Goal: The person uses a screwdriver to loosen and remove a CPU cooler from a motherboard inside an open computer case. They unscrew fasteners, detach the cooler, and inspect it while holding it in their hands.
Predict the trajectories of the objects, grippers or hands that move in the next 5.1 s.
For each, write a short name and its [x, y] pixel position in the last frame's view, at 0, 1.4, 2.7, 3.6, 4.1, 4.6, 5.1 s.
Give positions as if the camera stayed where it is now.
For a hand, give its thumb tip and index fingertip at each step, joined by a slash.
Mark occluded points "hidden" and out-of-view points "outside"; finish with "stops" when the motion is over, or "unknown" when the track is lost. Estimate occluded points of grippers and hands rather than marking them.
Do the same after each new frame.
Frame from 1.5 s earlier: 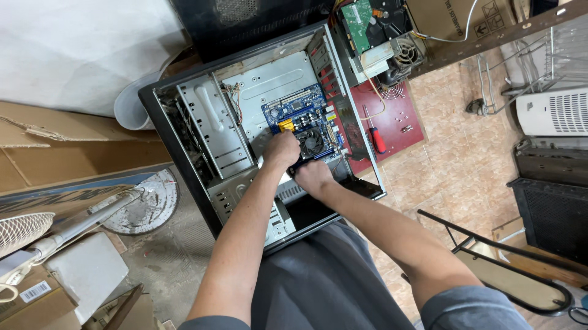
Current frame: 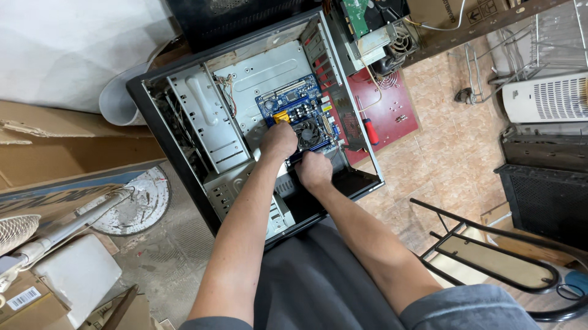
CPU cooler with black fan and aluminium heatsink: [309, 135] [307, 134] [306, 136] [310, 132] [334, 134] [344, 141] [357, 137]
left hand: [292, 133]/[282, 128] [297, 134]/[285, 138] [297, 137]/[290, 142] [297, 136]/[295, 140] [317, 138]/[310, 123] [331, 144]/[322, 119] [367, 143]/[337, 110]
right hand: [301, 164]/[304, 164] [320, 147]/[321, 135] [321, 131]/[314, 128] [324, 129]/[322, 121] [359, 137]/[363, 120] [371, 147]/[370, 125] [395, 141]/[400, 117]

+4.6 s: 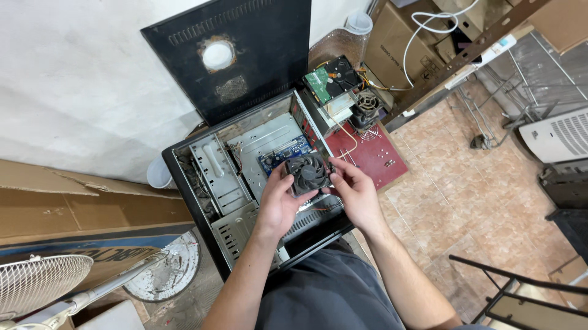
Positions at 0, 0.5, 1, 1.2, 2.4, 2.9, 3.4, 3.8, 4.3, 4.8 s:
CPU cooler with black fan and aluminium heatsink: [308, 173] [316, 168] [330, 167] [330, 167] [337, 174] [334, 178] [336, 177] [340, 178] [335, 175] [332, 170]
left hand: [293, 174]/[292, 159] [322, 171]/[301, 151] [337, 172]/[310, 149] [335, 171]/[309, 149] [362, 192]/[332, 159] [365, 196]/[334, 161] [363, 186]/[334, 157] [369, 185]/[337, 159] [321, 180]/[321, 147] [299, 168]/[339, 157]
right hand: [332, 176]/[331, 160] [351, 170]/[352, 151] [357, 169]/[357, 148] [352, 174]/[352, 151] [351, 199]/[345, 147] [353, 204]/[340, 154] [346, 200]/[339, 147] [349, 204]/[337, 150] [339, 220]/[355, 144] [357, 171]/[357, 157]

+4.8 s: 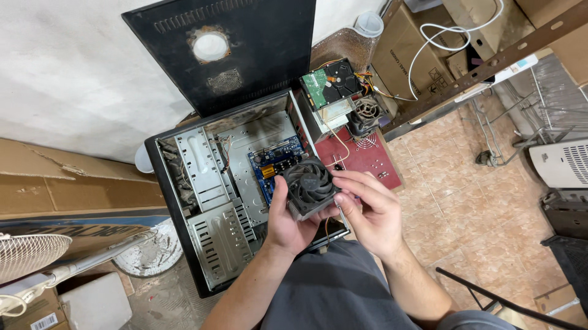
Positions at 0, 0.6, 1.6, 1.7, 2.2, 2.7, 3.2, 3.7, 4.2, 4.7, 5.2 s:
CPU cooler with black fan and aluminium heatsink: [311, 187] [313, 183] [311, 170] [309, 163] [310, 167] [313, 173] [317, 176] [301, 172] [305, 174] [297, 177] [302, 164]
screwdriver with red and dark blue handle: hidden hidden hidden hidden hidden hidden hidden [354, 180] [352, 178] [350, 176] [381, 159]
left hand: [278, 179]/[322, 172] [281, 174]/[316, 163] [285, 156]/[320, 158] [287, 150]/[320, 152] [290, 152]/[321, 153] [291, 158]/[321, 159] [283, 161]/[324, 164] [278, 162]/[306, 161] [283, 162]/[314, 163] [275, 168]/[304, 161] [278, 156]/[310, 151]
right hand: [334, 194]/[335, 180] [353, 176]/[343, 164] [351, 181]/[342, 170] [357, 175]/[348, 166] [343, 182]/[347, 177] [330, 209]/[336, 138] [311, 204]/[327, 143] [353, 164]/[356, 161] [336, 186]/[348, 181] [347, 183]/[356, 177] [374, 164]/[382, 160]

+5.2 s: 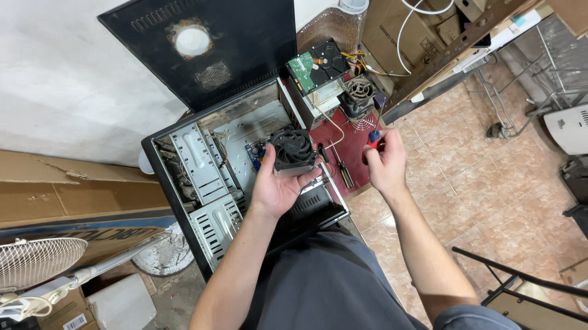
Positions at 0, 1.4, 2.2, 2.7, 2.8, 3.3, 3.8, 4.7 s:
CPU cooler with black fan and aluminium heatsink: [293, 151] [290, 150] [290, 155] [290, 155] [292, 154] [298, 158] [298, 159] [301, 164]
screwdriver with red and dark blue handle: [374, 139] [333, 176] [330, 186] [315, 174] [315, 169] [306, 145] [305, 139] [307, 135]
left hand: [267, 146]/[300, 139] [277, 149]/[282, 130] [284, 160]/[280, 131] [286, 158]/[280, 134] [285, 156]/[282, 134] [291, 151]/[295, 143] [288, 145]/[302, 144] [290, 150]/[307, 144]
right hand: [367, 145]/[375, 141] [336, 183]/[330, 169] [334, 192]/[331, 182] [316, 186]/[318, 151] [318, 177]/[316, 147] [305, 146]/[305, 112] [302, 139]/[305, 115] [295, 140]/[303, 115]

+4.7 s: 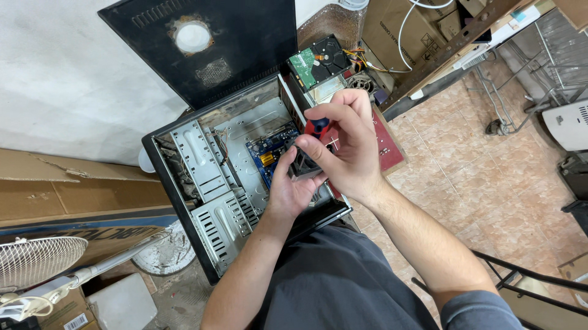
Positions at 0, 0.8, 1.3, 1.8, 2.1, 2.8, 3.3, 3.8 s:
CPU cooler with black fan and aluminium heatsink: [304, 160] [304, 160] [304, 160] [303, 160] [301, 161] [302, 159] [292, 156] [293, 156]
screwdriver with red and dark blue handle: [313, 130] [318, 132] [324, 137] [314, 165] [308, 167] [310, 161] [320, 181] [317, 191]
left hand: [293, 146]/[310, 140] [295, 145]/[313, 139] [293, 151]/[311, 144] [300, 154]/[310, 138] [298, 159]/[310, 148] [299, 158]/[306, 139] [285, 158]/[285, 135] [286, 159]/[285, 136]
right hand: [301, 135]/[309, 110] [307, 132]/[322, 110] [308, 142]/[334, 127] [304, 170]/[310, 142] [316, 166]/[300, 151] [303, 165]/[313, 145] [326, 196]/[344, 183] [346, 210]/[318, 200]

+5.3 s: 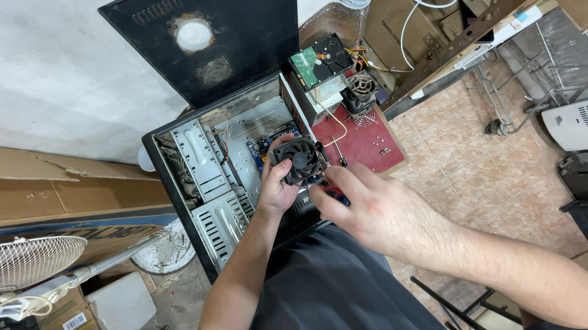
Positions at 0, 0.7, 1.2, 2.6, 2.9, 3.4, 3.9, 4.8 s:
CPU cooler with black fan and aluminium heatsink: [298, 159] [298, 167] [297, 171] [299, 175] [298, 175] [299, 175] [299, 175] [305, 178]
screwdriver with red and dark blue handle: [327, 190] [341, 177] [345, 180] [359, 177] [359, 177] [360, 177] [355, 176] [351, 162]
left hand: [290, 161]/[291, 137] [300, 175]/[299, 144] [295, 179]/[298, 146] [295, 186]/[301, 147] [295, 186]/[301, 148] [297, 186]/[302, 148] stops
right hand: [343, 197]/[318, 188] [351, 193]/[355, 171] [358, 195]/[367, 178] [377, 199]/[365, 181] [376, 198]/[365, 181] [377, 197]/[364, 180] [363, 201]/[372, 172] [348, 189]/[355, 161]

